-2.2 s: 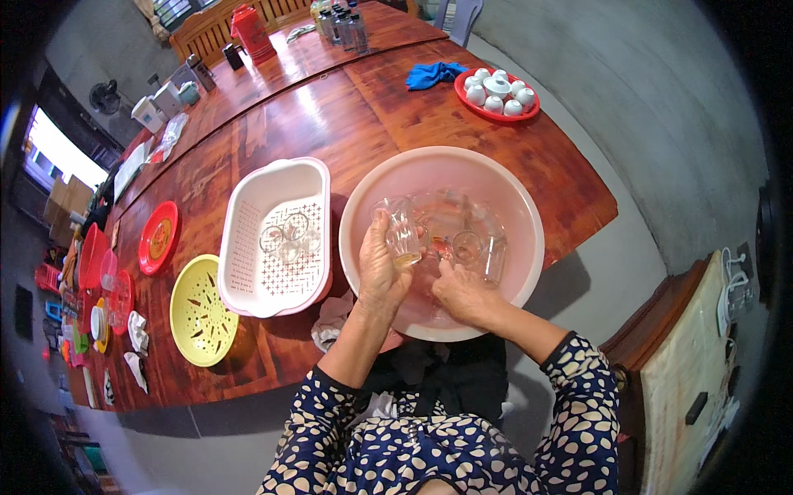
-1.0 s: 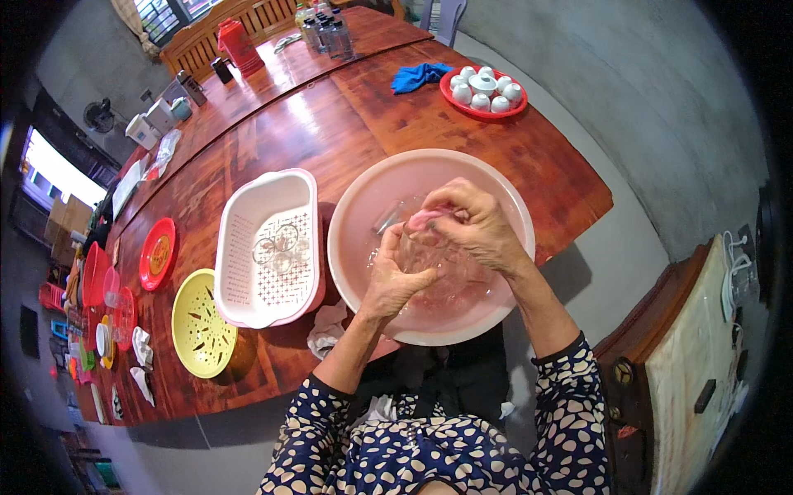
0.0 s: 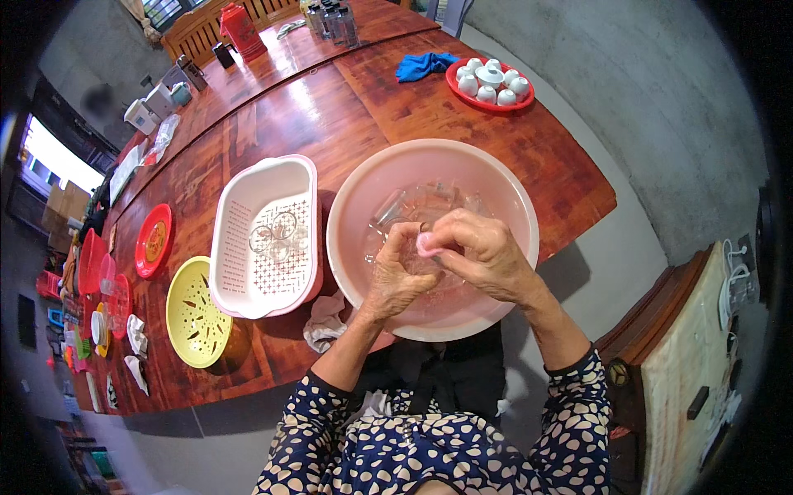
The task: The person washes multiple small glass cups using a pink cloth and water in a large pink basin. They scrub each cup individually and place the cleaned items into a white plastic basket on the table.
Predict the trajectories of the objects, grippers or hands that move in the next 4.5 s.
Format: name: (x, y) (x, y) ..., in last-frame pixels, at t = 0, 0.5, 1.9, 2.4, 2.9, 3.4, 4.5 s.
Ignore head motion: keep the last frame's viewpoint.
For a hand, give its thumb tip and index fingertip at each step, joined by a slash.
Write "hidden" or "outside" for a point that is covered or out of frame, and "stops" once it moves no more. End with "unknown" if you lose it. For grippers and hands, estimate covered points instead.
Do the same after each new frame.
small pink cloth: (426, 244) (442, 216) (408, 250) (436, 230) (420, 265) (448, 291) (443, 298)
small clear glass cup: (419, 251) (422, 243) (408, 252) (418, 248) (417, 249) (423, 230) (259, 195)
left hand: (439, 272)/(427, 229) (445, 268)/(424, 226) (388, 224)/(426, 218) (383, 220)/(418, 213) (390, 227)/(440, 240) (434, 236)/(411, 208) (275, 200)/(250, 183)
right hand: (439, 252)/(433, 245) (448, 215)/(442, 209) (417, 254)/(409, 234) (441, 243)/(440, 224) (430, 292)/(417, 272) (456, 298)/(453, 291) (451, 304)/(448, 298)

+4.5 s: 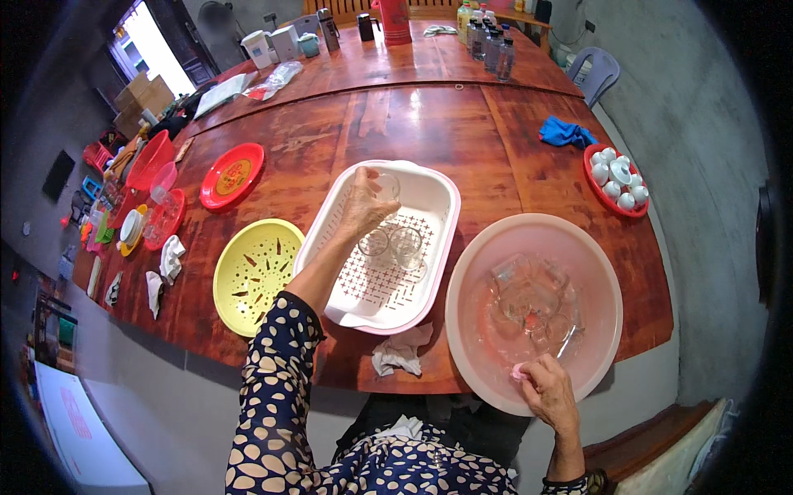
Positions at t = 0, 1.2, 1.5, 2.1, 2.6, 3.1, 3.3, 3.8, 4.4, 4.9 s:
small pink cloth: (519, 371) (510, 358) (513, 316) (527, 314) (555, 311) (542, 309) (537, 308) (523, 306) (520, 320) (525, 294)
small clear glass cup: (384, 192) (392, 210) stops
small clear glass cup: hidden (508, 305) (500, 319) (510, 318) (527, 303) (514, 293) (512, 290) (520, 305) (503, 312) (504, 317)
left hand: (399, 205)/(377, 174) (504, 317)/(504, 314) (515, 327)/(517, 325) (520, 320)/(521, 317) (536, 307)/(527, 275) (525, 293)/(502, 271) (528, 287)/(506, 273) (516, 282)/(528, 285) (499, 278)/(513, 286) (499, 279)/(510, 289)
right hand: (524, 379)/(524, 373) (514, 363)/(511, 353) (523, 329)/(529, 310) (535, 320)/(536, 312) (552, 320)/(557, 312) (508, 359)/(506, 347) (512, 364)/(511, 354) (531, 314)/(531, 299) (522, 335)/(526, 328) (532, 302)/(534, 303)

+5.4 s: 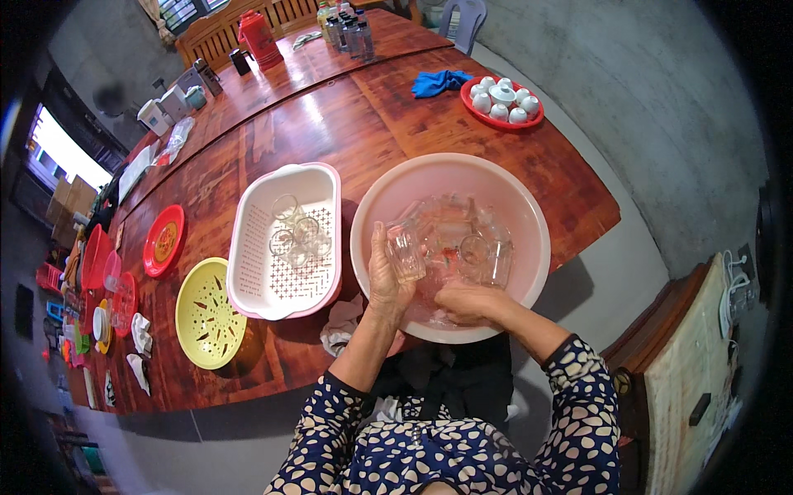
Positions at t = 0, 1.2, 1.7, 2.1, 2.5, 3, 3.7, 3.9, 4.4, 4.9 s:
small pink cloth: (440, 314) (430, 232) (444, 264) (455, 293) (441, 229) (457, 249) (454, 259) (457, 250) (470, 259) hidden
small clear glass cup: (405, 252) (427, 258) (406, 254) (408, 246) (431, 251) (438, 256) (447, 260) (447, 258) (444, 265) (440, 262)
left hand: (376, 225)/(405, 231) (396, 227)/(427, 225) (381, 224)/(408, 225) (433, 246)/(406, 223) (450, 265)/(435, 223) (444, 271)/(436, 229) (447, 279)/(451, 238) stops
right hand: (449, 313)/(448, 306) (435, 231)/(437, 224) (433, 298)/(434, 289) (457, 282)/(455, 282) (449, 225)/(444, 218) (473, 265)/(456, 250) (464, 261)/(456, 258) (465, 238)/(455, 238) (481, 252)/(473, 254) (455, 267)/(449, 262)

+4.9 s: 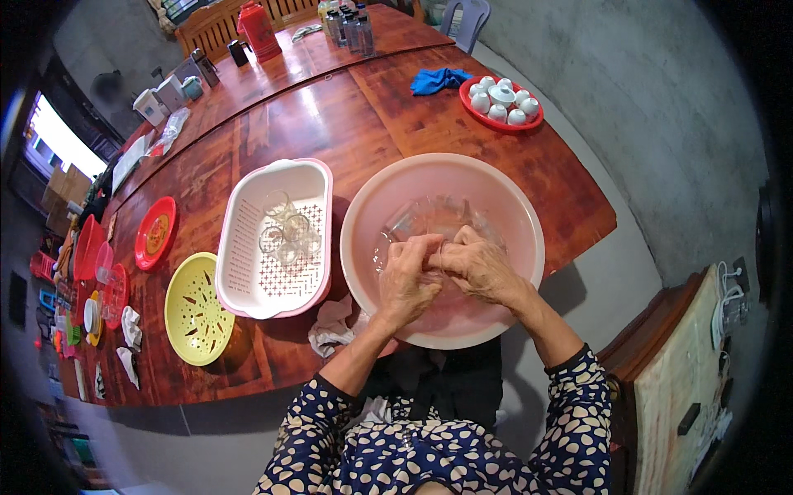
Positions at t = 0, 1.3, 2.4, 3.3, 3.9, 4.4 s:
small pink cloth: hidden hidden (426, 255) (412, 252) (401, 250) (434, 261)
small clear glass cup: (430, 265) (406, 259) (415, 261) (399, 248) (397, 245) (404, 259)
left hand: (435, 278)/(438, 238) (398, 233)/(401, 233) (399, 223)/(413, 227) (373, 223)/(403, 221) (378, 227)/(416, 224) (400, 234)/(407, 231)
right hand: (445, 271)/(439, 265) (433, 308)/(433, 306) (432, 268)/(428, 258) (429, 303)/(429, 298) (410, 255)/(405, 244) (429, 252)/(429, 249)

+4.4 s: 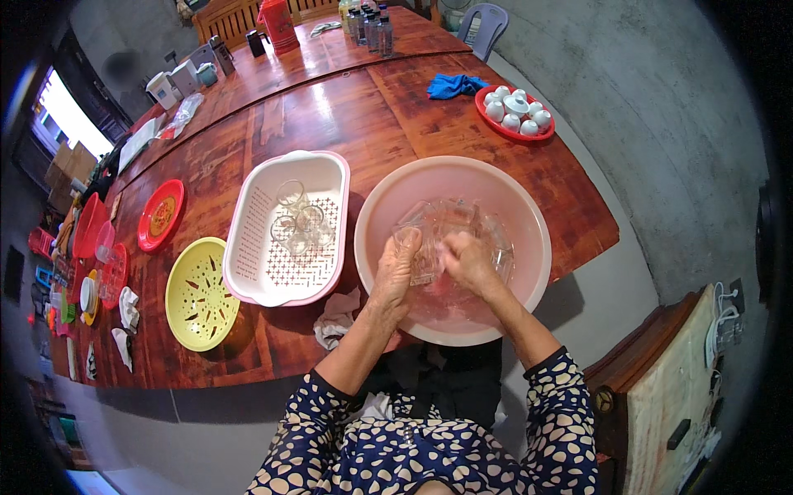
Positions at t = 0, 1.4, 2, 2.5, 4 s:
small pink cloth: (444, 260) (450, 234) (472, 287) (457, 289) (434, 290)
small clear glass cup: (416, 255) (448, 264) (448, 255) (317, 234) (264, 250)
left hand: (415, 230)/(421, 229) (460, 282)/(438, 231) (459, 267)/(443, 229) (341, 247)/(317, 210) (376, 249)/(373, 221)
right hand: (439, 251)/(439, 248) (460, 227)/(452, 229) (469, 283)/(468, 287) (464, 289)/(463, 287) (441, 296)/(442, 291)

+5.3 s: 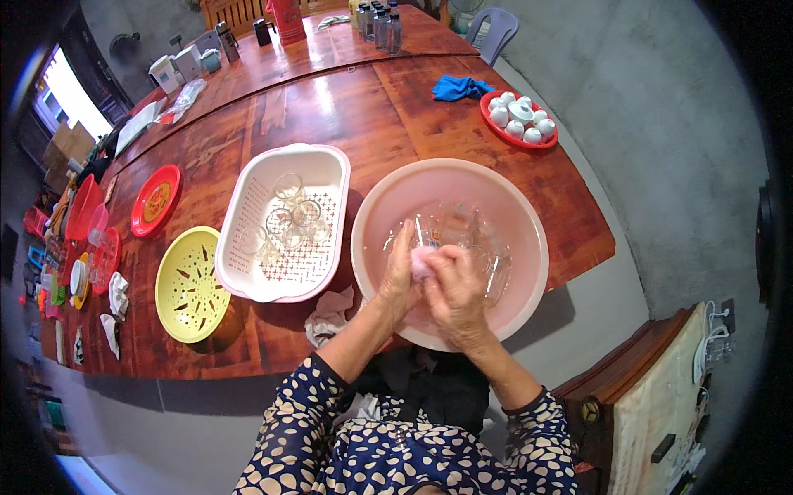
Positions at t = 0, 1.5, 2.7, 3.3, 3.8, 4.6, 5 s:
small pink cloth: (423, 260) (431, 240) (438, 303) (443, 211) (458, 221) (451, 234) (450, 253)
glass cup with printed logo: (420, 241) (427, 255) (411, 249) (430, 249) (439, 248) (441, 253) (440, 256)
left hand: (405, 220)/(434, 228) (405, 228)/(436, 233) (391, 220)/(414, 227) (408, 224)/(435, 229) (443, 245)/(438, 223) (456, 275)/(446, 232) (447, 275)/(441, 233)
right hand: (434, 277)/(430, 253) (438, 249)/(433, 234) (445, 308)/(442, 304) (446, 225)/(447, 208) (465, 227)/(461, 216) (454, 237)/(454, 228) (461, 253)/(458, 249)

